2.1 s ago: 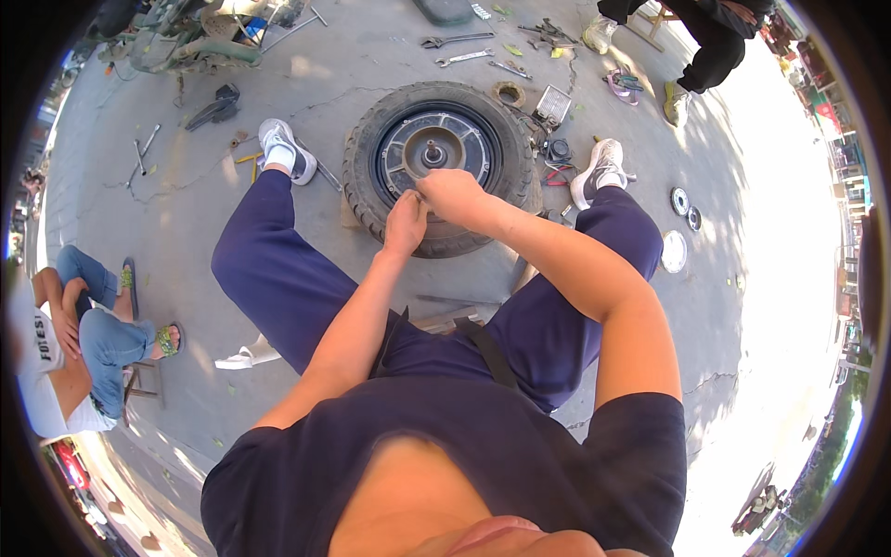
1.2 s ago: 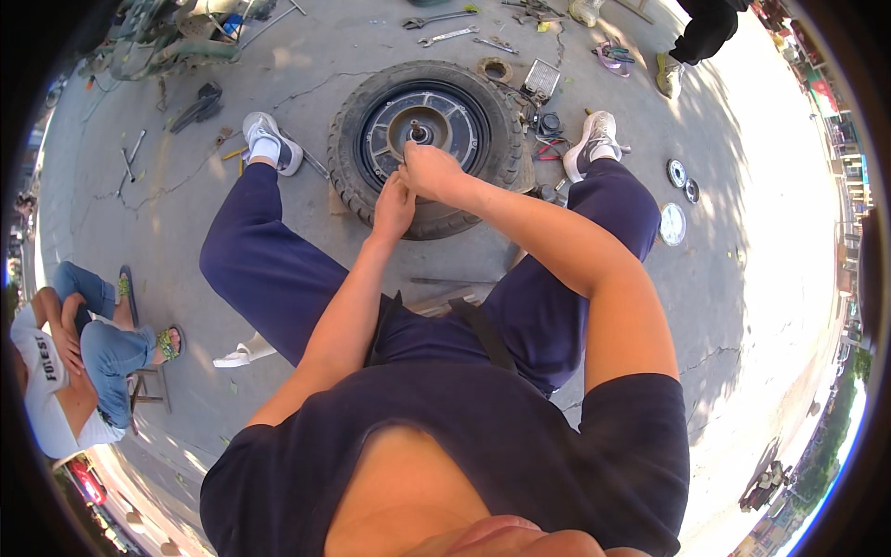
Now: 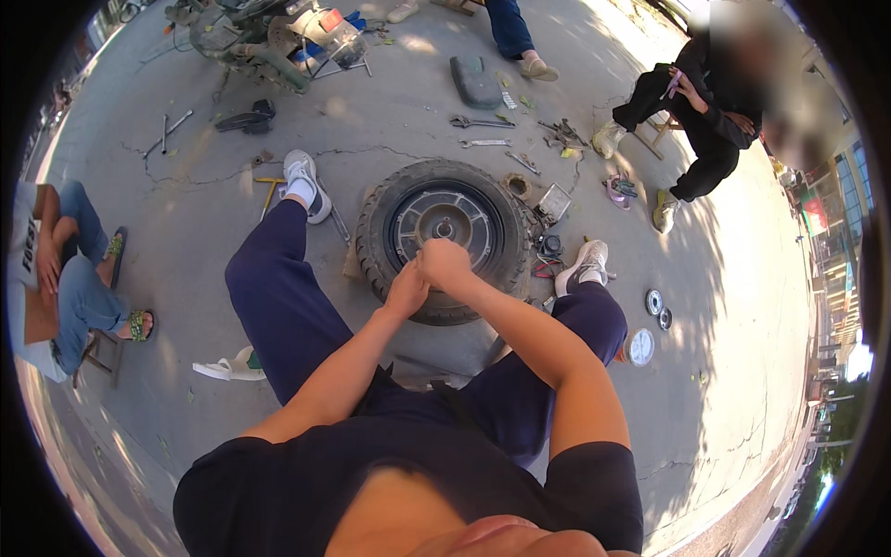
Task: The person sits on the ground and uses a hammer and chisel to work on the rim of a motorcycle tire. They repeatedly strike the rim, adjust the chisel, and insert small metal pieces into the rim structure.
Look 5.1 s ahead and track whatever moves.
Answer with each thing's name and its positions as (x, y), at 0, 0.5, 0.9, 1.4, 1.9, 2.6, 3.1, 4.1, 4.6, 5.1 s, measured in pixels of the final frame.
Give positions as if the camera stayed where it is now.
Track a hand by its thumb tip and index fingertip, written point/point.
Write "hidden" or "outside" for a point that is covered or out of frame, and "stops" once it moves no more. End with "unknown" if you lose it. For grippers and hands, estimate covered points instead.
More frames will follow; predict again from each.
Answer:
small metal wrench: hidden (441, 267) (440, 267) (443, 267) (435, 248) (403, 240) (403, 241) (403, 229) (399, 242) (409, 248)
left hand: (430, 275)/(434, 260) (443, 275)/(445, 269) (445, 274)/(443, 270) (444, 277)/(444, 274) (436, 264)/(436, 259) (404, 248)/(405, 240) stops
right hand: (423, 258)/(431, 261) (443, 267)/(437, 257) (444, 263)/(442, 257) (441, 271)/(451, 276) (431, 251)/(442, 257) (409, 238)/(406, 234) (410, 240)/(410, 237) (399, 229)/(409, 233) (400, 242)/(401, 238) (405, 235)/(409, 233)

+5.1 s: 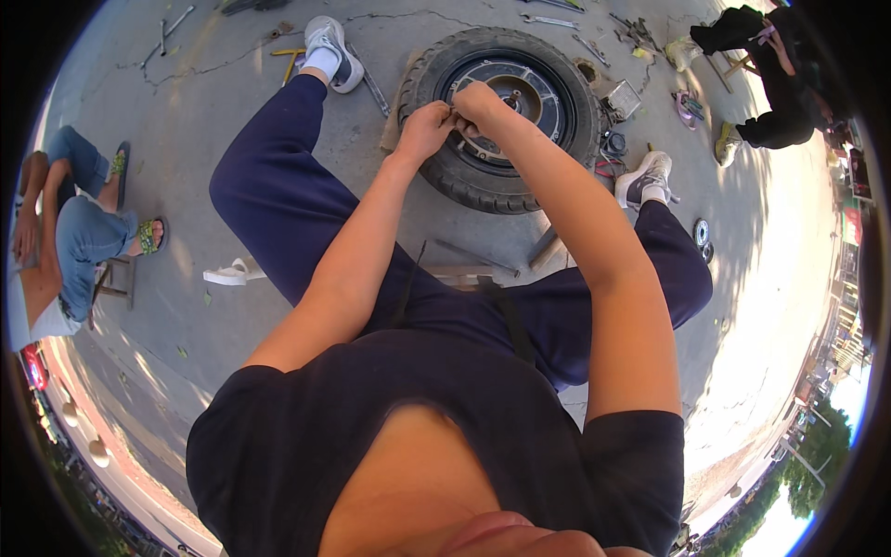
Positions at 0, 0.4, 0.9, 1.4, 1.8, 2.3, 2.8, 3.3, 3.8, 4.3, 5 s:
left hand: (452, 121)/(455, 113) (453, 117)/(455, 108) (460, 122)/(452, 111) (456, 118)/(451, 111) (457, 119)/(454, 113) (457, 121)/(453, 115) (440, 113)/(437, 109) (437, 112)/(431, 108) (433, 116)/(430, 110) (430, 115)/(422, 104) (456, 124)/(451, 118)
right hand: (457, 106)/(460, 104) (455, 110)/(450, 105) (462, 100)/(464, 118) (462, 119)/(467, 120) (448, 119)/(461, 108) (457, 103)/(459, 114) (436, 124)/(435, 113) (428, 109)/(426, 103) (424, 103)/(419, 100) (426, 96)/(428, 93) (460, 108)/(454, 101)

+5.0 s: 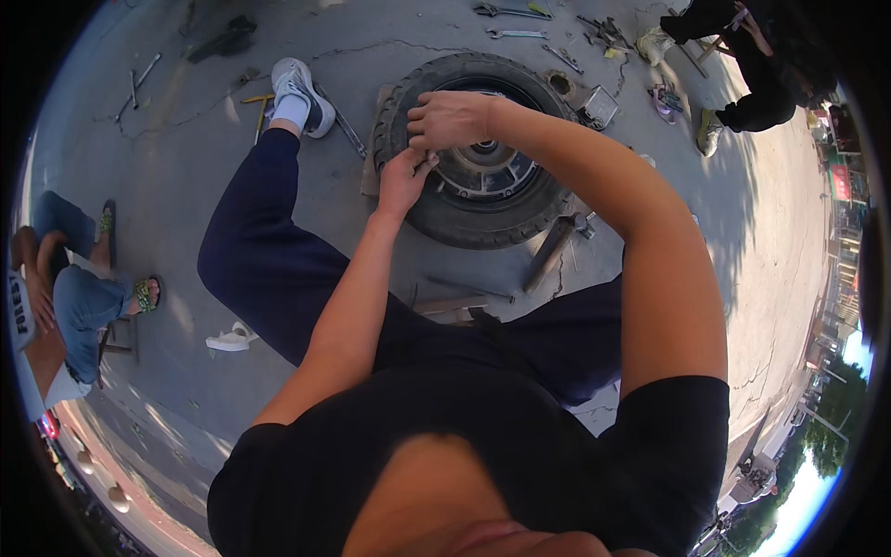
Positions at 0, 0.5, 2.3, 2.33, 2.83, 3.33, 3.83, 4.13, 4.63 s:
small metal wrench: (426, 155) (427, 157) (425, 112) (425, 111) (434, 111) stops
left hand: (433, 160)/(428, 154) (426, 164)/(430, 150) (430, 119)/(425, 113) (431, 119)/(426, 113) (434, 119)/(432, 111) (433, 116)/(427, 113) (438, 119)/(434, 112) (437, 116)/(430, 115) (440, 121)/(429, 120)
right hand: (436, 145)/(429, 138) (441, 153)/(445, 150) (430, 111)/(427, 105) (430, 111)/(427, 104) (441, 108)/(441, 105) (430, 113)/(429, 103) (431, 95)/(437, 100) (434, 100)/(444, 91) (436, 116)/(441, 102)

